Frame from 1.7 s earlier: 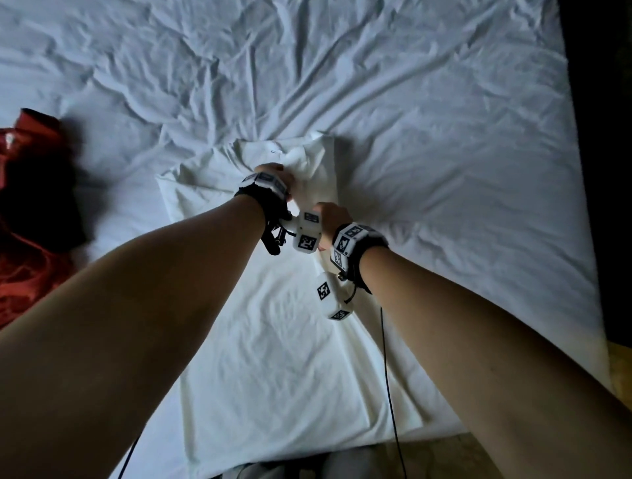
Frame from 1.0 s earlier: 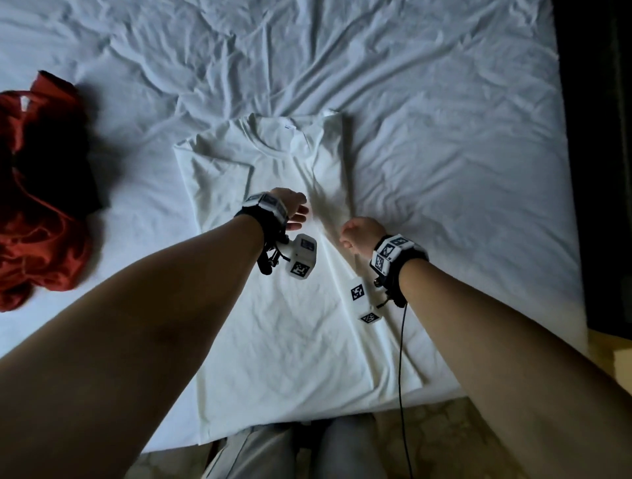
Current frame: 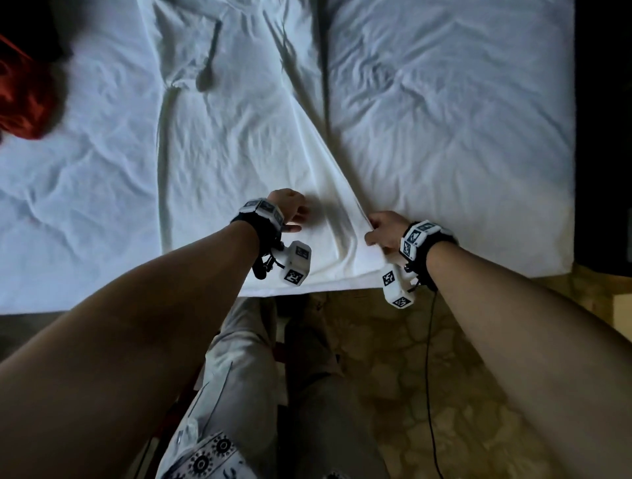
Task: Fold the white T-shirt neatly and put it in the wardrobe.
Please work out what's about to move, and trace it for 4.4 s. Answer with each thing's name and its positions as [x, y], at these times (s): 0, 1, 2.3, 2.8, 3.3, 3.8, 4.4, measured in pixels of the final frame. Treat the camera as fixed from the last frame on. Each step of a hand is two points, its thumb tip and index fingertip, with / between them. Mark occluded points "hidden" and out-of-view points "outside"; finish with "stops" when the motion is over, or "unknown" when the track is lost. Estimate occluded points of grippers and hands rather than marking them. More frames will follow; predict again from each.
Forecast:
left hand: [305, 201]/[308, 203] [295, 253]/[292, 254] [255, 217]/[255, 222] [173, 103]/[180, 107] [151, 28]/[142, 37] [149, 20]/[145, 17] outside
right hand: [363, 243]/[358, 236] [333, 243]/[333, 240] [314, 218]/[316, 232] [243, 109]/[237, 115] [193, 59]/[200, 38] [192, 68]/[199, 34] [201, 14]/[204, 21]

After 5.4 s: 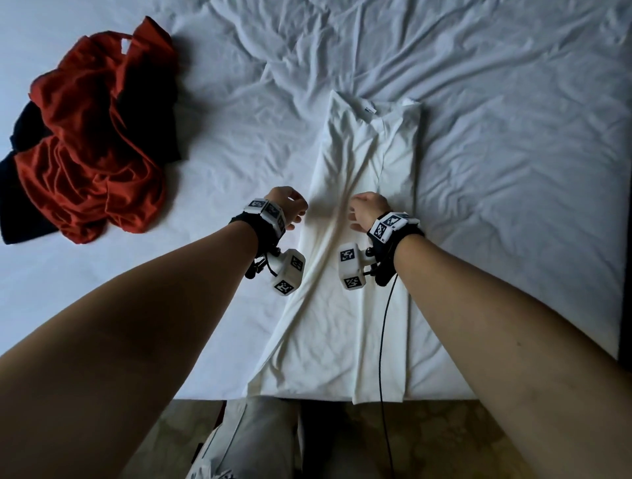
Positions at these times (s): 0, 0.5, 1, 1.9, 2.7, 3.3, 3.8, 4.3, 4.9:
white T-shirt: [351, 242] [353, 259] [355, 265] [366, 289] [361, 280] [362, 280] [364, 270] [364, 258] [361, 249]
left hand: [305, 204]/[305, 205] [294, 301]/[285, 301] [280, 350]/[273, 342] [309, 358]/[313, 361] [310, 389]/[300, 383] [321, 408]/[310, 402] [305, 360]/[289, 353] [313, 299]/[316, 299] [312, 277]/[315, 280]
right hand: [349, 200]/[340, 204] [337, 282]/[331, 283] [339, 328]/[334, 334] [327, 378]/[326, 365] [356, 392]/[355, 387] [388, 397]/[395, 398] [398, 374]/[399, 379] [345, 310]/[342, 318] [332, 281]/[335, 290]

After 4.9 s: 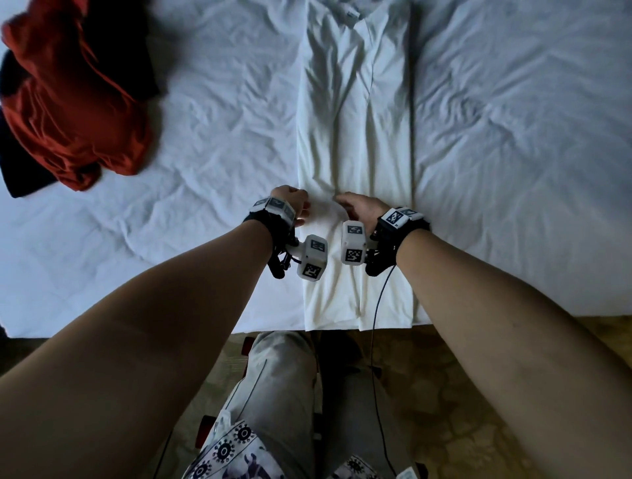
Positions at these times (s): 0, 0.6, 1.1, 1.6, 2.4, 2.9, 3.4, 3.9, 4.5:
white T-shirt: [355, 163] [355, 167] [355, 180] [356, 184] [357, 167] [356, 157] [356, 157] [359, 151] [358, 143]
left hand: [306, 196]/[309, 200] [308, 251]/[305, 257] [318, 313]/[309, 310] [310, 310]/[292, 304] [309, 145]/[311, 148] [305, 137]/[303, 145] [307, 129]/[303, 135] [347, 30]/[348, 11] [352, 22]/[346, 17]
right hand: [327, 200]/[333, 212] [333, 253]/[343, 259] [350, 321]/[357, 320] [355, 312]/[369, 310] [357, 162]/[355, 162] [345, 152]/[349, 159] [342, 132]/[345, 131] [377, 41]/[370, 29] [373, 7]/[363, 11]

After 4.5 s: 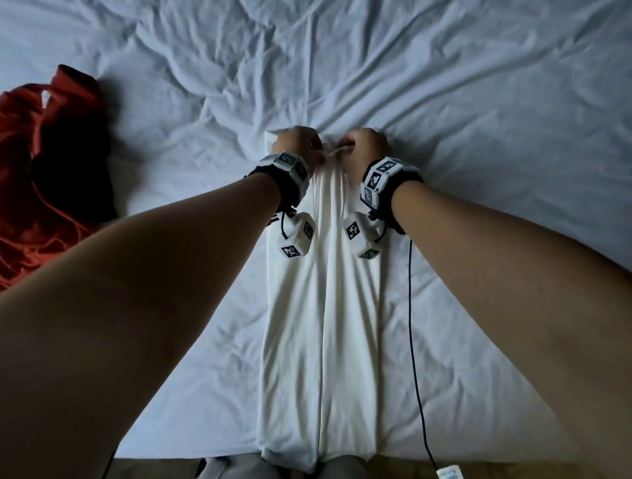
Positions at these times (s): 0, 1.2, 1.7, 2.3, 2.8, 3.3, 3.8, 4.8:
white T-shirt: [324, 281] [317, 327] [323, 320] [320, 353] [319, 390] [319, 338] [323, 272] [322, 262]
left hand: [323, 160]/[318, 152] [284, 329]/[281, 327] [278, 417]/[268, 414] [271, 473]/[251, 439] outside/[284, 465] [283, 391]/[295, 369] [284, 276]/[302, 267] [271, 353]/[264, 359]
right hand: [345, 149]/[336, 148] [360, 335]/[352, 333] [362, 427]/[367, 427] [360, 475]/[372, 428] outside/[347, 469] [364, 395]/[345, 381] [375, 285]/[351, 273] [360, 363]/[371, 374]

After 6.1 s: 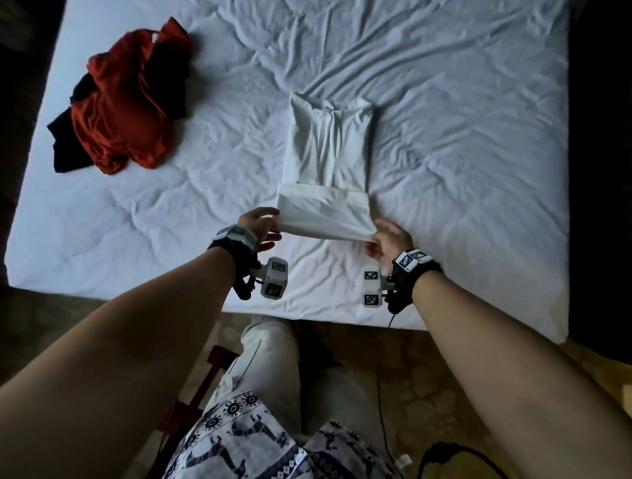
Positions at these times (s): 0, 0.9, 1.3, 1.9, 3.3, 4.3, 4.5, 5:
white T-shirt: [328, 173] [334, 130] [331, 130] [330, 133] hidden hidden hidden hidden
left hand: [275, 224]/[280, 213] [291, 93]/[286, 94] [298, 82]/[292, 88] [299, 115]/[297, 132] unknown
right hand: [374, 239]/[372, 221] [384, 110]/[384, 109] [375, 102]/[373, 104] [357, 133]/[360, 145] unknown

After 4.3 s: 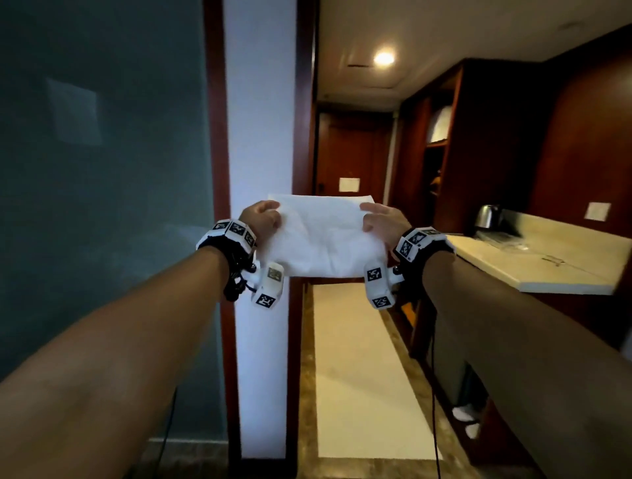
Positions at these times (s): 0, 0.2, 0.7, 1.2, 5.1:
white T-shirt: [322, 236] [346, 218] [398, 199] [410, 185] hidden
left hand: [277, 220]/[283, 207] [310, 202]/[315, 191] [374, 189]/[376, 181] [390, 179]/[392, 172] unknown
right hand: [364, 228]/[356, 209] [385, 209]/[381, 196] [428, 192]/[426, 183] [430, 181]/[429, 172] unknown

